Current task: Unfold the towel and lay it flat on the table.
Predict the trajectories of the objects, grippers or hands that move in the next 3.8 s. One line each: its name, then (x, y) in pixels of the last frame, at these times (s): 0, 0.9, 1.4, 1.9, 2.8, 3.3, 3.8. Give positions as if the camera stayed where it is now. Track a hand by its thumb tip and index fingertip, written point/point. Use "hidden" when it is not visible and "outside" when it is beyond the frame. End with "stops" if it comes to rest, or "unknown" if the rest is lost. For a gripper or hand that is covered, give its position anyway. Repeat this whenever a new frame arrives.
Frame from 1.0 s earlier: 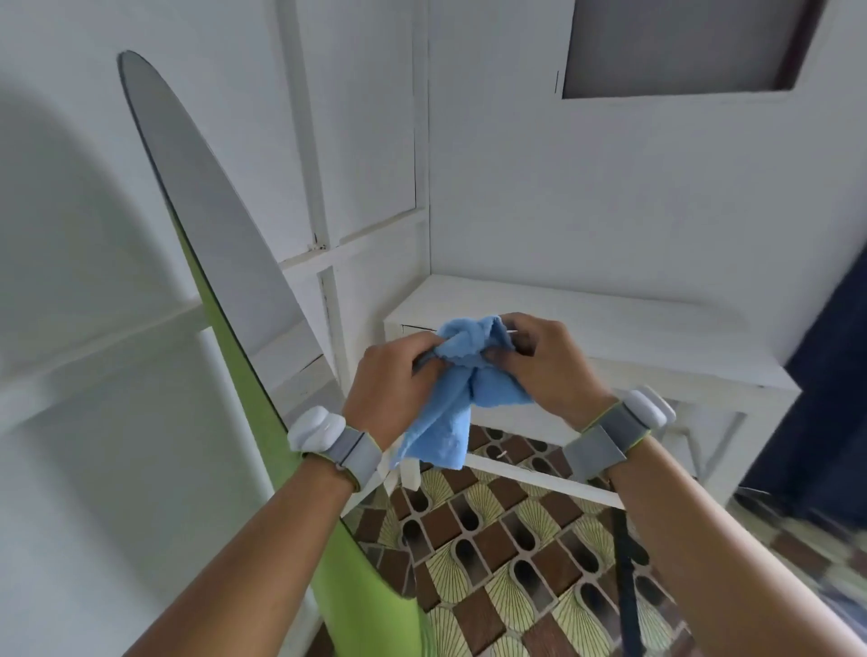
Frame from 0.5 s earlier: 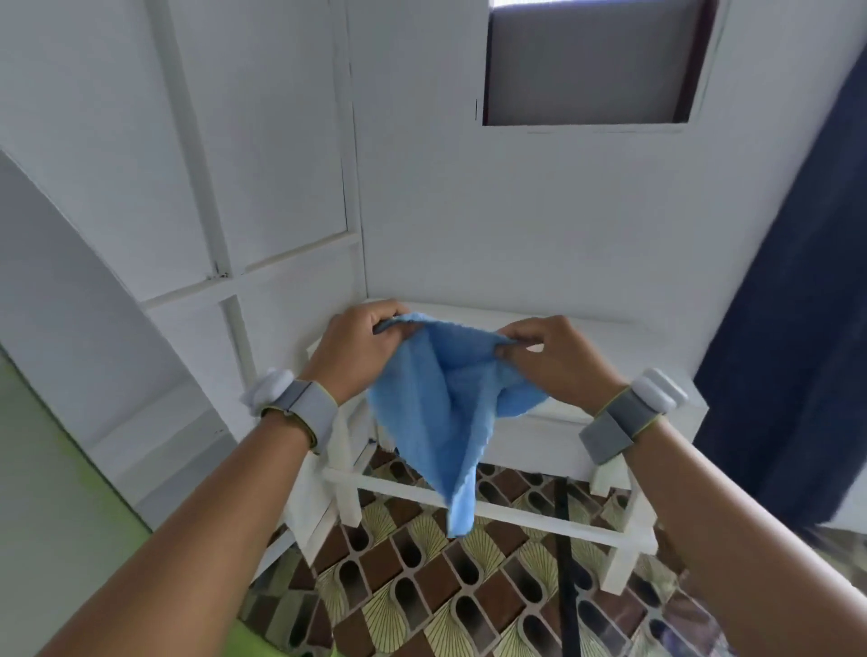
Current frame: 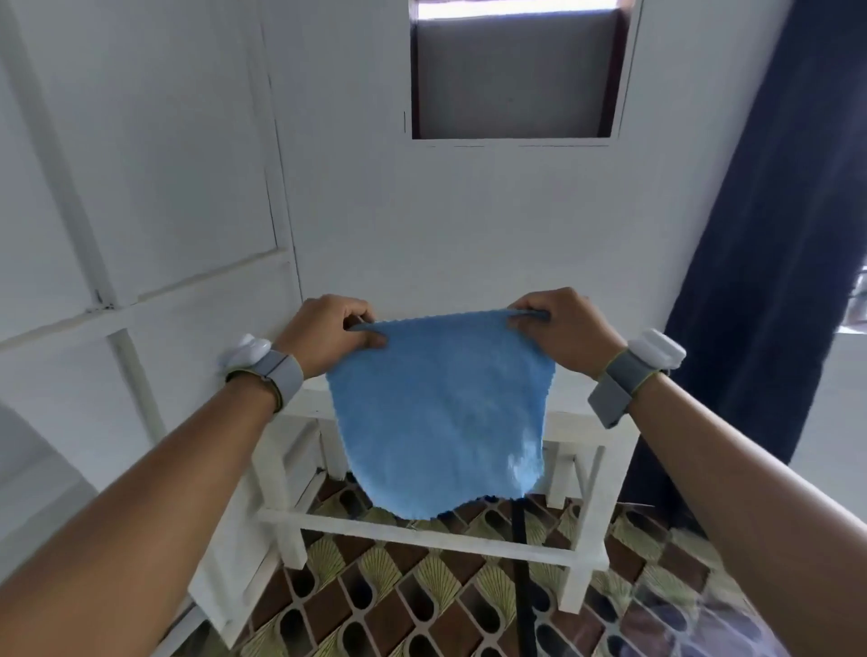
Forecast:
blue towel: (442, 410) (443, 313) (464, 339) (466, 351) (467, 361) stops
left hand: (387, 339)/(375, 339) (391, 264)/(394, 264) (419, 296)/(419, 297) (427, 316)/(428, 317) (437, 337)/(439, 335) (427, 374)/(431, 374) (426, 372)/(425, 379)
right hand: (515, 320)/(506, 322) (512, 279)/(510, 277) (513, 298)/(514, 300) (511, 320)/(509, 322) (502, 340)/(500, 338) (499, 376)/(499, 376) (511, 378)/(505, 379)

